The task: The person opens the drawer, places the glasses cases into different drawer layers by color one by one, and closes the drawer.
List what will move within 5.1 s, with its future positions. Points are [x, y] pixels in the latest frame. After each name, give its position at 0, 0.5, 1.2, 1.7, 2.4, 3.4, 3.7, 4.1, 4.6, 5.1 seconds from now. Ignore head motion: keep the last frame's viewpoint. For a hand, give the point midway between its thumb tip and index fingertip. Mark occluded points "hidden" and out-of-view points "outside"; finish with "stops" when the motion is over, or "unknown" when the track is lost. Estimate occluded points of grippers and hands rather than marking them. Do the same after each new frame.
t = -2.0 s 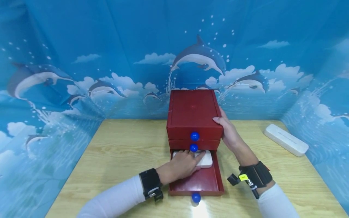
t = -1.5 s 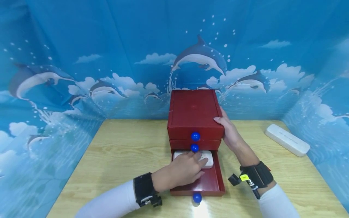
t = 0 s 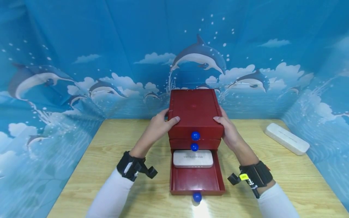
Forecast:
white glasses case: [287, 139] [287, 139] [287, 139] [287, 139] [287, 139] [286, 138] [286, 137] [284, 138] [283, 138] [272, 136]
right hand: [216, 109] [216, 109] [217, 110] [234, 115] [259, 123] [278, 135] [279, 134] [279, 133] [280, 132] [268, 129]

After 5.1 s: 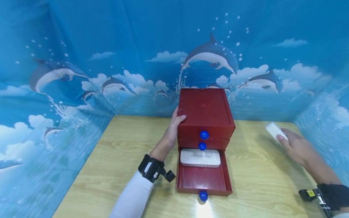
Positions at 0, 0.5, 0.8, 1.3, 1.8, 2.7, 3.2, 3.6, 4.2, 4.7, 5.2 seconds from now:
white glasses case: [284, 139] [269, 140] [257, 146] [244, 159] [231, 163] [208, 167] [206, 172] [204, 173] [204, 177] stops
right hand: [280, 131] [265, 134] [253, 142] [240, 155] [224, 161] [200, 164] [198, 170] [199, 175] [198, 179] stops

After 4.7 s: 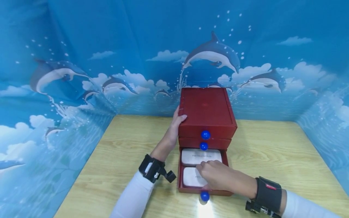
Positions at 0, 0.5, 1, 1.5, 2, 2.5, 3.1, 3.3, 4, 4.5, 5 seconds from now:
white glasses case: [206, 177] [206, 177] [206, 178] [206, 178] [206, 179] [206, 179] [206, 179] [206, 179] [206, 179] [206, 174] [205, 169]
right hand: [200, 180] [200, 180] [201, 180] [201, 174] [204, 186] [207, 204] [207, 206] [204, 205] [200, 201] [201, 195] [201, 189]

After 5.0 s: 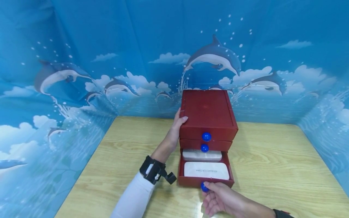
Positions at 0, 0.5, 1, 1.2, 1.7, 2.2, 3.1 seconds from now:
white glasses case: [206, 171] [206, 167] [206, 164] [206, 162] [206, 155] [205, 152] hidden
red drawer with blue knob: [205, 168] [205, 165] [205, 163] [205, 161] [205, 158] [204, 156] hidden
right hand: [202, 191] [202, 187] [202, 183] [202, 180] [201, 171] [201, 164] unknown

